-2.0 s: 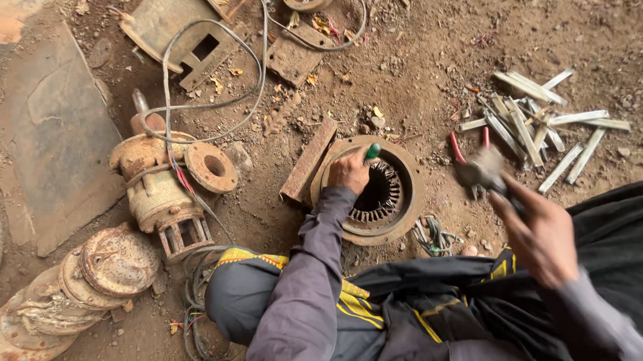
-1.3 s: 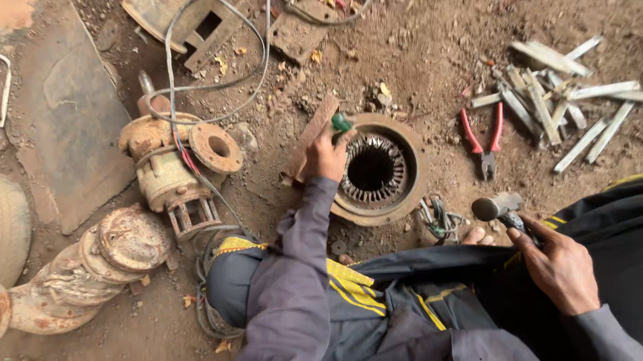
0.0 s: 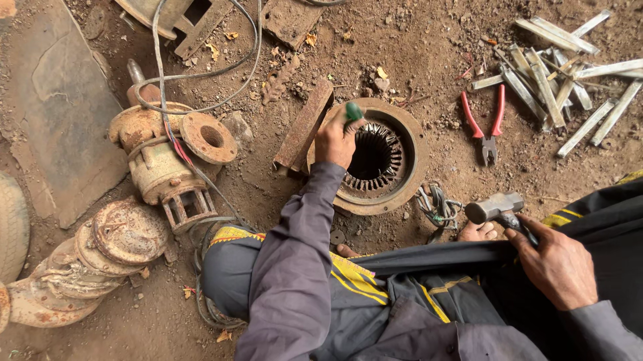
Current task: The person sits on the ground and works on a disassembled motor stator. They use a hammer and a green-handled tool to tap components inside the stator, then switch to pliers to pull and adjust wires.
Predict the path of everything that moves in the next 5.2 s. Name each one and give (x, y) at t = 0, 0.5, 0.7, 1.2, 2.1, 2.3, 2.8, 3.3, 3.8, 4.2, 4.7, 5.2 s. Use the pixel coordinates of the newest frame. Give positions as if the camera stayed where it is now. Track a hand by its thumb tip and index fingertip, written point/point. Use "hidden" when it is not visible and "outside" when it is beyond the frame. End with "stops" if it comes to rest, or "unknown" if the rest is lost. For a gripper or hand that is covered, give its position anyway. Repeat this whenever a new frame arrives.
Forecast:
hammer with steel head and dark handle: (509, 220) (550, 167) (557, 153) (557, 175) stops
green-handled screwdriver: (351, 118) (475, 196) (493, 200) (481, 209) hidden hidden (486, 193) stops
red-handled pliers: (485, 131) (485, 131) (485, 131) (485, 131) (465, 141) (445, 183) (438, 204) (429, 123) (414, 111) (416, 116) (416, 115) (409, 116)
left hand: (363, 115)/(358, 104) (483, 201)/(467, 205) (502, 203)/(488, 204) (487, 224)/(480, 218) (412, 191)/(413, 184) (412, 202)/(426, 202) (414, 210)/(417, 216) (291, 131)/(279, 127) (297, 129)/(302, 127) stops
right hand: (509, 233)/(520, 216) (548, 178)/(554, 174) (556, 167)/(565, 151) (501, 154)/(520, 144) (455, 169)/(448, 156) (442, 198)/(436, 178) (458, 234)/(440, 208) (457, 133)/(430, 123) (415, 118)/(423, 97) (418, 128)/(426, 93) (428, 121)/(433, 99) (413, 121)/(407, 97)

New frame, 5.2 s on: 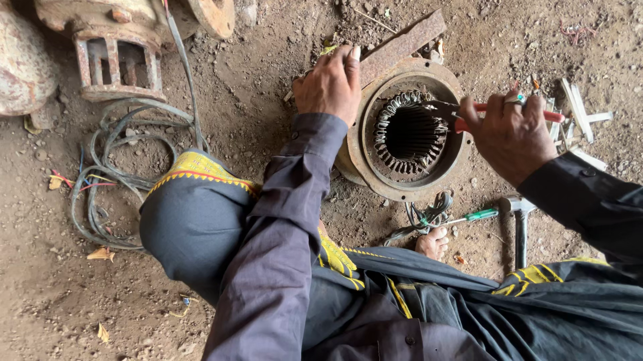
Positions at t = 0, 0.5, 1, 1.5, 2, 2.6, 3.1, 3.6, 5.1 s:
red-handled pliers: (470, 115) (470, 102) (482, 167) (493, 231) (508, 226) (470, 184) (487, 134) (485, 123) (520, 120)
left hand: (354, 55)/(345, 50) (381, 62)/(363, 56) (362, 54)/(352, 72) (360, 54)/(349, 44) (347, 57)/(337, 47) (325, 29)/(321, 65) (341, 39)/(329, 75) (343, 38)/(335, 77) (345, 41)/(334, 61)
right hand: (471, 123)/(483, 95) (484, 107)/(497, 88) (546, 197)/(545, 194) (506, 256)/(487, 233) (498, 228)/(500, 217) (466, 202)/(465, 188) (501, 153)/(479, 134) (498, 131)/(489, 109) (544, 121)/(553, 92)

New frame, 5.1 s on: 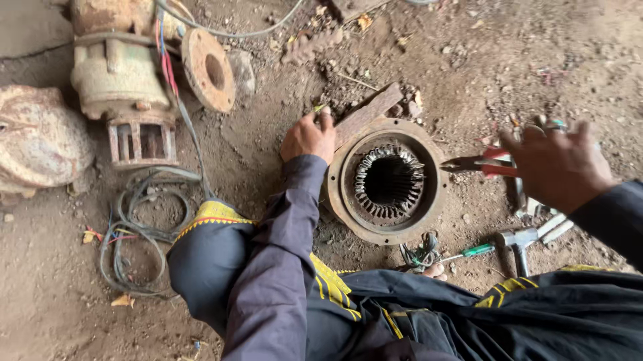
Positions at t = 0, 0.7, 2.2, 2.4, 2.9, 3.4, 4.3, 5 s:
red-handled pliers: (492, 163) (419, 226) (392, 199) (398, 190) (397, 194) (399, 190) (389, 187) (390, 185)
left hand: (324, 108)/(318, 123) (321, 108)/(316, 122) (381, 193)/(380, 185) (379, 179)/(380, 174) (381, 206)/(388, 190) (386, 194)/(386, 176) (369, 193)/(372, 185) (367, 190)/(371, 183)
right hand: (514, 164)/(518, 137) (417, 240)/(407, 223) (400, 200)/(389, 212) (406, 190)/(392, 198) (392, 194)/(382, 195) (395, 187)/(384, 190) (385, 187)/(368, 197) (389, 185)/(370, 198)

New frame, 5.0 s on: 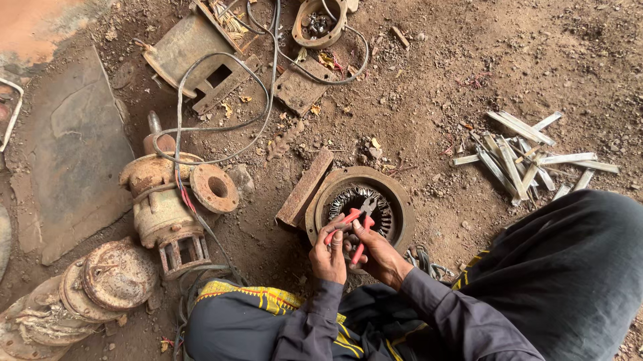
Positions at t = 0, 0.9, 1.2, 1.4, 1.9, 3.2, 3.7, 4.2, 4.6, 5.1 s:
red-handled pliers: (359, 221) (363, 203) (371, 182) (365, 170) (351, 175) (385, 176) (386, 179) (378, 173) (392, 169) (387, 147)
left hand: (339, 231)/(343, 225) (391, 202)/(365, 187) (395, 180)/(364, 153) (392, 172)/(366, 149) (375, 169)/(354, 162) (330, 163)/(327, 191) (330, 163)/(325, 184) (332, 165)/(331, 190) (333, 163)/(330, 185) (328, 158)/(328, 185)
right hand: (357, 221)/(348, 237) (385, 220)/(393, 198) (358, 194)/(353, 173) (358, 189)/(353, 166) (352, 190)/(349, 179) (386, 151)/(385, 158) (384, 168)/(382, 170) (387, 160)/(379, 167) (400, 145)/(398, 148) (392, 112)/(393, 66)

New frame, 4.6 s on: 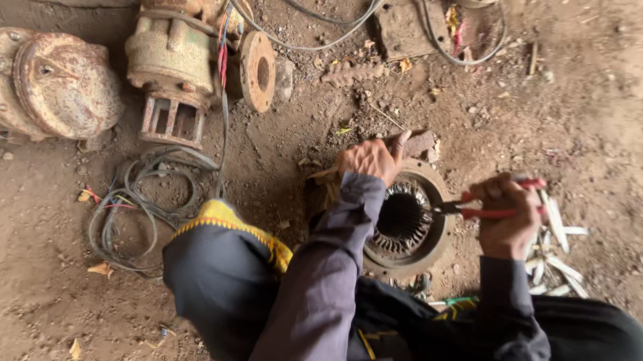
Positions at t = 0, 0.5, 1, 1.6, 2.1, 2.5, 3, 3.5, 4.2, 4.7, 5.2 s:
red-handled pliers: (473, 205) (506, 192) (497, 205) (479, 203) (475, 202) (480, 206) (478, 201) (482, 203) (467, 202) (473, 208) (542, 212)
left hand: (405, 146)/(380, 162) (406, 138)/(383, 163) (396, 135)/(371, 160) (388, 132)/(363, 158) (390, 130)/(367, 154) (384, 142)/(364, 162) (391, 136)/(368, 155) (365, 155)/(353, 139) (385, 139)/(357, 144) (387, 140)/(350, 138) (385, 146)/(350, 136)
right hand: (503, 191)/(500, 192) (559, 172)/(599, 124) (540, 192)/(575, 151) (516, 181)/(504, 166) (506, 180)/(479, 183) (532, 193)/(515, 197) (526, 179)/(518, 180) (526, 192)/(531, 149) (519, 177)/(502, 184) (491, 211)/(484, 199) (554, 209)/(529, 212)

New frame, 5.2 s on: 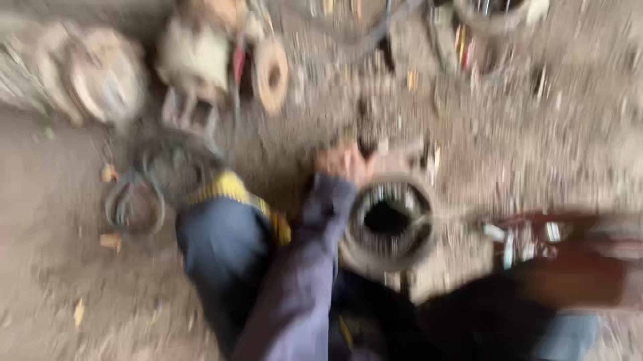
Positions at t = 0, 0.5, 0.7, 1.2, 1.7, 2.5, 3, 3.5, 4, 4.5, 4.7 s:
red-handled pliers: (522, 226) outside (616, 309) (533, 321) (525, 340) (475, 299) (473, 314) (468, 328) (434, 310) (428, 308) (433, 308)
long pale insulation strip: hidden (478, 201) (442, 223) (393, 256) (598, 251) (597, 325) stops
thin insulation sliver: hidden hidden hidden hidden hidden hidden (436, 187) (471, 202) (508, 218) stops
left hand: (381, 153)/(351, 143) (361, 168)/(354, 157) (369, 249)/(366, 227) (384, 283)/(382, 278) (484, 240)/(470, 230) (423, 223)/(423, 203) (474, 191)/(441, 188) (557, 216)/(508, 220) (379, 261)/(372, 247) (400, 296)/(390, 291) (407, 297)/(399, 290)
right hand: (534, 224)/(510, 225) outside outside (636, 353)/(614, 310) outside/(605, 354) (540, 323)/(531, 292) (525, 329)/(524, 308) (526, 343)/(518, 320) (490, 322)/(481, 301) (490, 323)/(478, 288) (506, 322)/(483, 291)

